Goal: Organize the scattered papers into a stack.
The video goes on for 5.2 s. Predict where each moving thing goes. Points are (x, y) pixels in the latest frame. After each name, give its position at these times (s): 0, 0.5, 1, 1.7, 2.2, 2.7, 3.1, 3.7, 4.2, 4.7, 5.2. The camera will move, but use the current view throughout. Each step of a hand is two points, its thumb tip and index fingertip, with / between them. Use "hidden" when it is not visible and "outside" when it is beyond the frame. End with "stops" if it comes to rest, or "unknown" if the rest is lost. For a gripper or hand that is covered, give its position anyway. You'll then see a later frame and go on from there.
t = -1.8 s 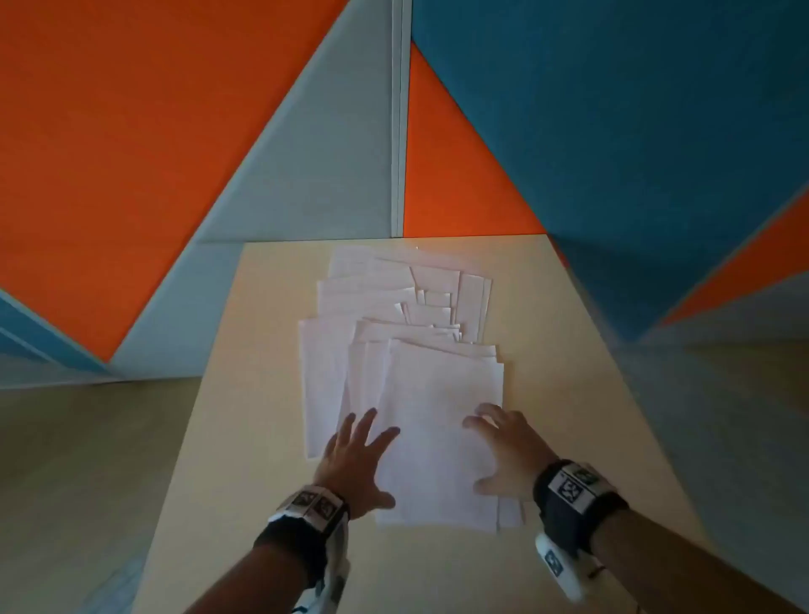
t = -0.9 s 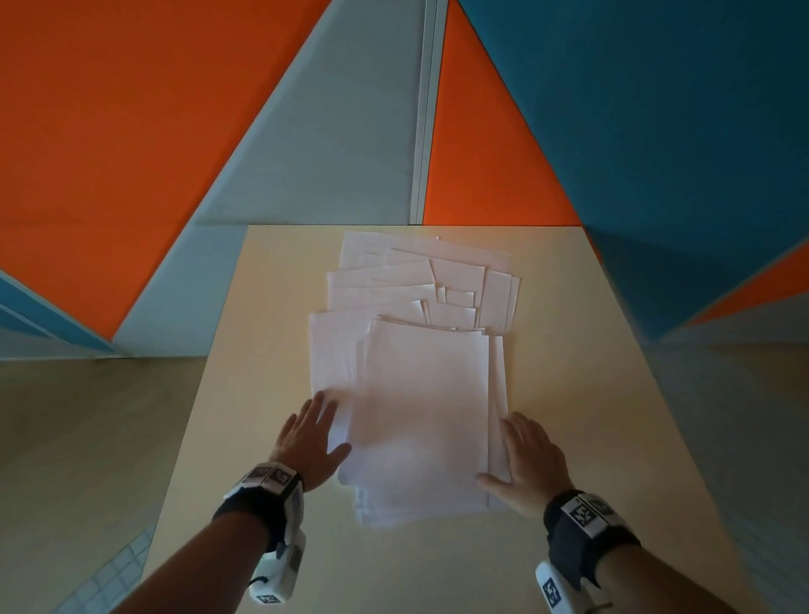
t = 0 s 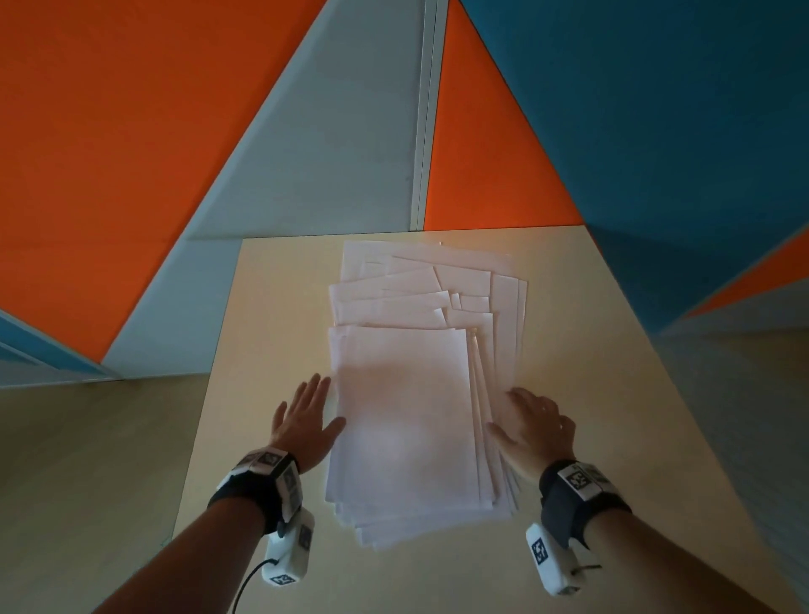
stack of white paper sheets: (417, 392) (424, 390) (424, 393) (424, 397) (421, 388) (419, 390) (415, 387) (416, 378) (422, 377) (417, 376) (414, 388)
left hand: (341, 413)/(325, 373) (370, 399)/(355, 354) (372, 420)/(352, 366) (377, 480)/(359, 438) (399, 479)/(377, 417) (365, 355)/(343, 320) (348, 341)/(334, 309) (354, 318)/(345, 292) (353, 306)/(342, 281) (334, 325)/(333, 294) (346, 354)/(340, 320)
right hand: (489, 422)/(504, 394) (486, 398)/(498, 369) (469, 422)/(506, 374) (497, 472)/(507, 460) (509, 405)/(513, 405) (464, 332)/(484, 322) (464, 319)/(480, 311) (455, 302)/(471, 279) (440, 293)/(457, 274) (452, 298)/(462, 291) (454, 325)/(467, 327)

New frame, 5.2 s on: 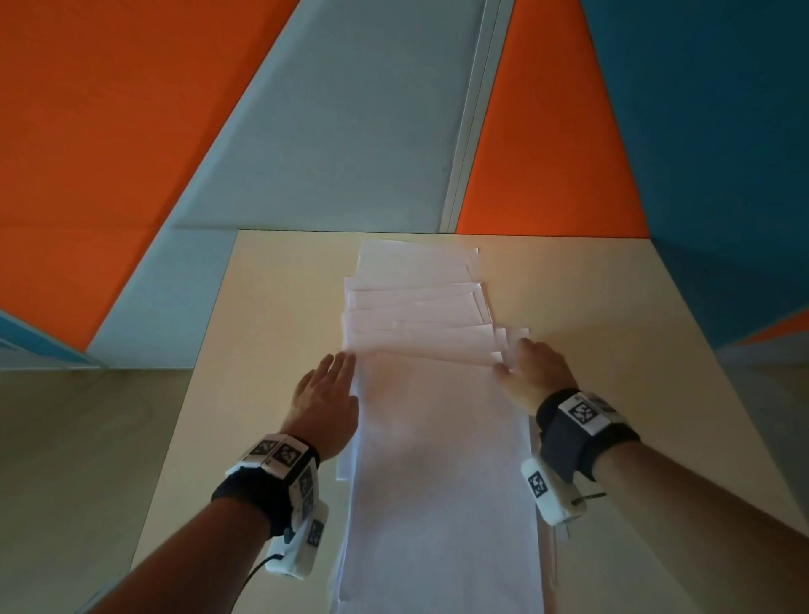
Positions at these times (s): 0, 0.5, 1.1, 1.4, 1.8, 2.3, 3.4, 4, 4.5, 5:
stack of white paper sheets: (437, 437) (432, 454) (430, 472) (431, 460) (432, 443) (427, 444) (410, 441) (411, 450) (420, 447) (425, 446)
left hand: (355, 389)/(349, 343) (391, 452)/(364, 391) outside/(450, 540) outside/(451, 543) outside/(474, 528) outside/(474, 523) (423, 608)/(438, 527) (394, 609)/(410, 533) (350, 500)/(342, 459) (329, 519)/(321, 502)
right hand: (493, 360)/(505, 360) (493, 391)/(506, 371) (476, 559)/(464, 437) (470, 471)/(471, 416) (449, 361)/(454, 316) (440, 347)/(448, 306) (431, 351)/(441, 313) (420, 357)/(431, 319) (520, 385)/(518, 388) (516, 512)/(520, 508)

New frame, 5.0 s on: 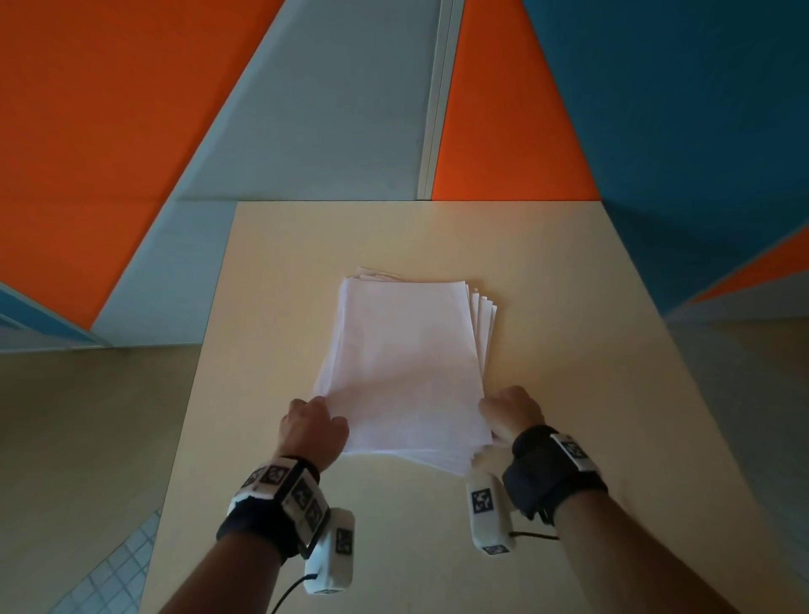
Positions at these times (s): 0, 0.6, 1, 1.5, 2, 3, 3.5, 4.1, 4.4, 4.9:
left hand: (331, 421)/(324, 414) (330, 354)/(326, 344) (341, 323)/(344, 307) (322, 344)/(326, 333) (318, 416)/(320, 389) (312, 433)/(322, 414) (320, 417)/(321, 392) (329, 421)/(331, 388) (329, 422)/(330, 390) (334, 353)/(327, 330)
right hand: (480, 412)/(485, 414) (496, 346)/(499, 355) (477, 329)/(475, 332) (483, 355)/(481, 365) (478, 417)/(473, 422) (488, 423)/(482, 424) (474, 410)/(477, 414) (476, 421)/(479, 427) (478, 428)/(473, 425) (483, 342)/(479, 353)

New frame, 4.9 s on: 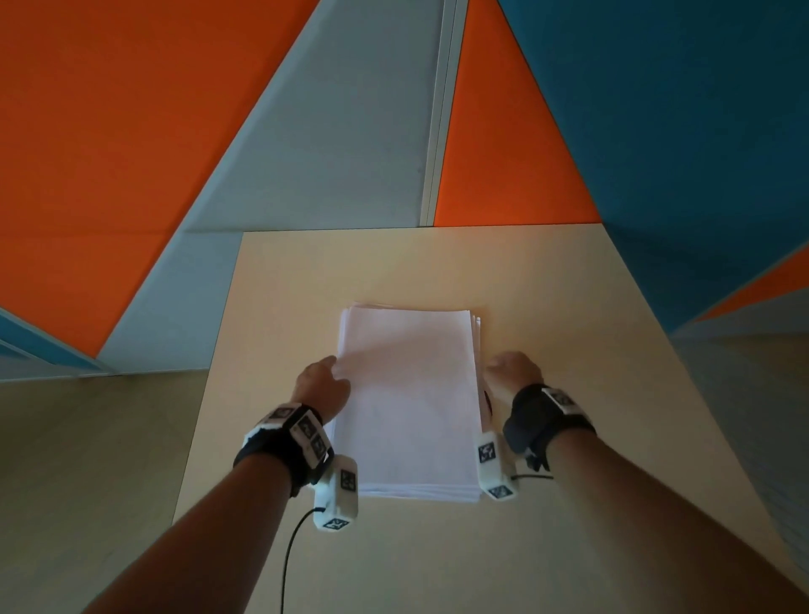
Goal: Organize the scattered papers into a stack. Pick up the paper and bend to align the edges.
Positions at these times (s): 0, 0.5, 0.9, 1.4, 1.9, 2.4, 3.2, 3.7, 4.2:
stack of white paper sheets: (407, 398) (403, 396) (403, 390) (405, 390) (408, 389) (408, 389) (430, 341) (451, 352) (463, 367)
left hand: (339, 384)/(332, 360) (343, 352)/(337, 329) (348, 354)/(344, 323) (344, 419)/(326, 414) (350, 402)/(332, 408) (362, 404)/(346, 401) (348, 396)/(355, 360) (385, 394)/(381, 366) (410, 384)/(393, 360)
right hand: (489, 370)/(486, 381) (473, 349)/(468, 360) (474, 353)/(464, 361) (486, 414)/(486, 421) (485, 425)/(487, 407) (486, 427)/(485, 411) (488, 375)/(492, 347) (509, 369)/(509, 358) (513, 395)/(515, 383)

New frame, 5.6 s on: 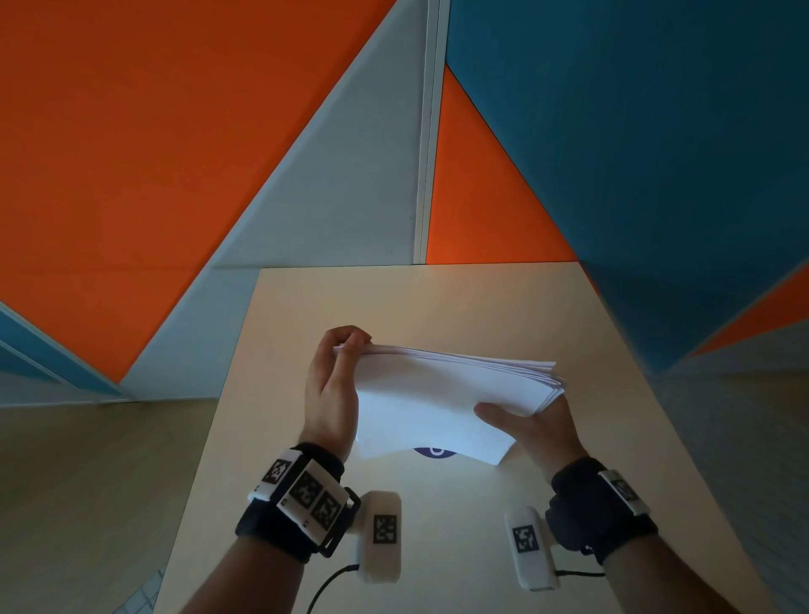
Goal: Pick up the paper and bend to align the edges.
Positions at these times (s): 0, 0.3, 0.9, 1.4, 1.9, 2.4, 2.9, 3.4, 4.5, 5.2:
left hand: (357, 338)/(370, 346) (375, 330)/(374, 335) (386, 342)/(384, 343) (383, 330)/(387, 342) (381, 331)/(382, 334) (386, 336)/(386, 338) (386, 328)/(388, 336) (396, 358)/(392, 332) (408, 367)/(376, 357) (407, 364)/(407, 343)
right hand: (478, 415)/(497, 379) (479, 402)/(498, 368) (479, 408)/(486, 381) (488, 395)/(492, 373) (537, 343)/(513, 358) (517, 354)/(509, 363) (514, 352)/(508, 358) (505, 375)/(504, 358) (480, 392)/(490, 374) (478, 388)/(488, 373)

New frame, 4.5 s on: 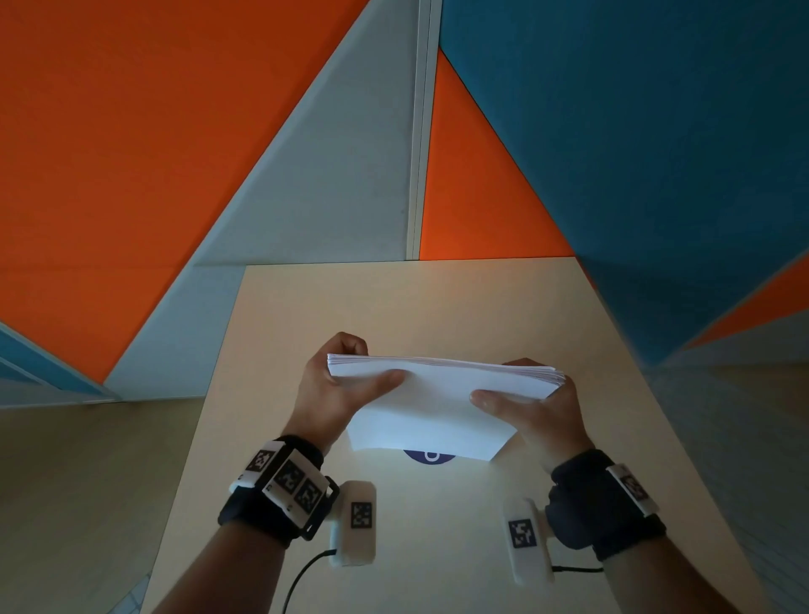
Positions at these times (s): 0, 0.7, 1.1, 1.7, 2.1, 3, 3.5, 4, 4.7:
left hand: (401, 378)/(366, 367) (400, 375)/(400, 351) (397, 376)/(399, 359) (394, 383)/(398, 367) (397, 378)/(400, 364) (405, 391)/(401, 374) (399, 395)/(396, 376) (386, 401)/(391, 392) (428, 384)/(432, 402)
right hand: (477, 402)/(488, 382) (476, 399)/(486, 381) (534, 352)/(508, 366) (498, 395)/(503, 362) (480, 395)/(488, 380) (474, 404)/(486, 385) (474, 402)/(485, 377) (470, 410)/(480, 396) (476, 402)/(495, 407)

